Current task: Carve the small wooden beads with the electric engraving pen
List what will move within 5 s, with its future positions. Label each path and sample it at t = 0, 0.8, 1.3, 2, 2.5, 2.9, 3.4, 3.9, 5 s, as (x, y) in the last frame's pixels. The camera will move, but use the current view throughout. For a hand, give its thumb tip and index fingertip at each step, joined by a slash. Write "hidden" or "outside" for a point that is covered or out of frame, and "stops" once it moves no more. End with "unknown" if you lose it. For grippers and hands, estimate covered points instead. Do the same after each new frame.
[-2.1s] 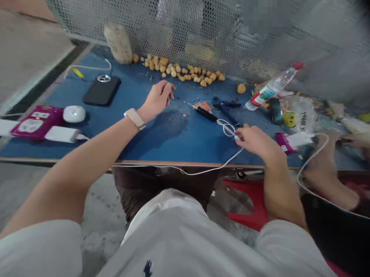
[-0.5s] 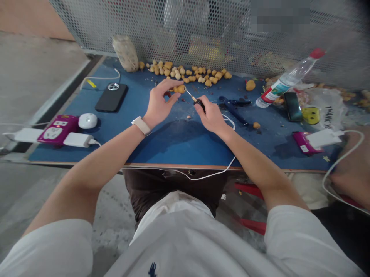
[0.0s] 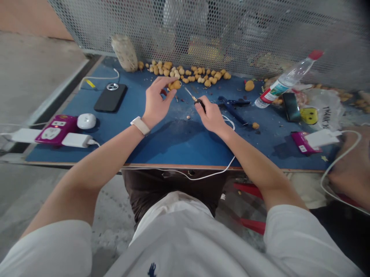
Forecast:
black corded engraving pen: (200, 104) (200, 105) (199, 106) (197, 107) (197, 107) (196, 107) (196, 107) (193, 110) (201, 106)
small tan wooden bead: (175, 85) (180, 91) (179, 92) stops
left hand: (178, 86)/(177, 80) (181, 95)/(184, 86) (181, 97)/(180, 89) (183, 98)/(178, 94) (183, 98)/(177, 95) (183, 97)/(175, 95) (184, 99)/(175, 95) (185, 97)/(175, 96) (181, 95)/(174, 94)
right hand: (191, 101)/(190, 105) (190, 101)/(190, 106) (189, 102)/(188, 105) (192, 106)/(188, 109) (191, 106)/(187, 110) (191, 106)/(188, 110) (191, 106)/(188, 111) (189, 110)/(188, 113) (196, 104)/(195, 111)

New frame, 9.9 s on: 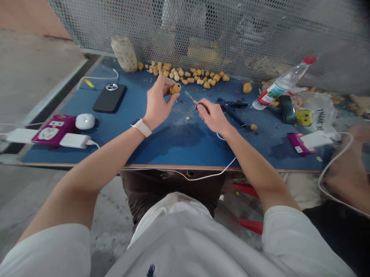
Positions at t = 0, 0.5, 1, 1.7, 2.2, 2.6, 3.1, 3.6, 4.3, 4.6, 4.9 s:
small tan wooden bead: (175, 88) (178, 91) (179, 93) (181, 93) (182, 93) (179, 93) (185, 98) stops
left hand: (180, 92)/(173, 88) (182, 95)/(176, 91) (182, 98)/(179, 92) (182, 98)/(182, 90) (184, 97)/(186, 90) (174, 89)/(181, 94) (182, 94)/(185, 102) (180, 94)/(185, 100) (182, 87)/(181, 98) (183, 87)/(180, 97) (182, 90)/(182, 95)
right hand: (195, 103)/(196, 112) (194, 105)/(194, 113) (195, 103)/(195, 113) (196, 101)/(196, 113) (196, 101)/(197, 112) (197, 103)/(196, 112) (191, 106)/(194, 116) stops

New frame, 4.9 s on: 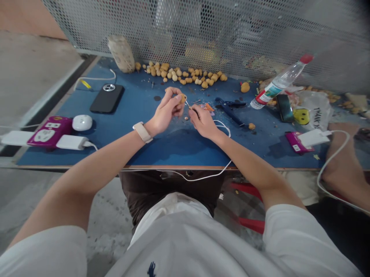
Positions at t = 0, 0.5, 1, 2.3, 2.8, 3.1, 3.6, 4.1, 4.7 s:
black corded engraving pen: (194, 111) (201, 106) (195, 110) stops
small tan wooden bead: (183, 99) (170, 88) (177, 93) (177, 100) (177, 99) (178, 99) (178, 99) stops
left hand: (179, 90)/(180, 95) (163, 76)/(163, 88) (173, 81)/(171, 91) (175, 87)/(174, 96) (175, 88)/(175, 97) (174, 89)/(174, 96) (175, 91)/(175, 95) (176, 89)/(176, 95) (177, 90)/(177, 90)

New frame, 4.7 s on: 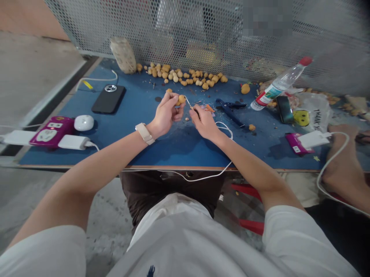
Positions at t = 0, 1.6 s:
right hand: (187, 107)/(193, 117) (187, 106)/(193, 109)

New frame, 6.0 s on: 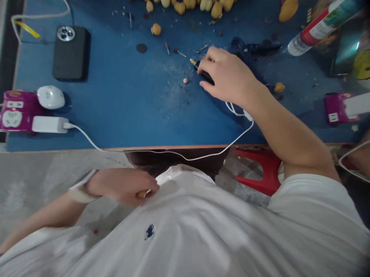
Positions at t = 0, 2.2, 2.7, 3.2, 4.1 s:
small tan wooden bead: (142, 194) hidden hidden hidden (173, 64)
left hand: (139, 163)/(132, 168) (174, 76)/(172, 89) (96, 6)/(84, 26) (139, 51)/(132, 50) (153, 58)/(148, 46)

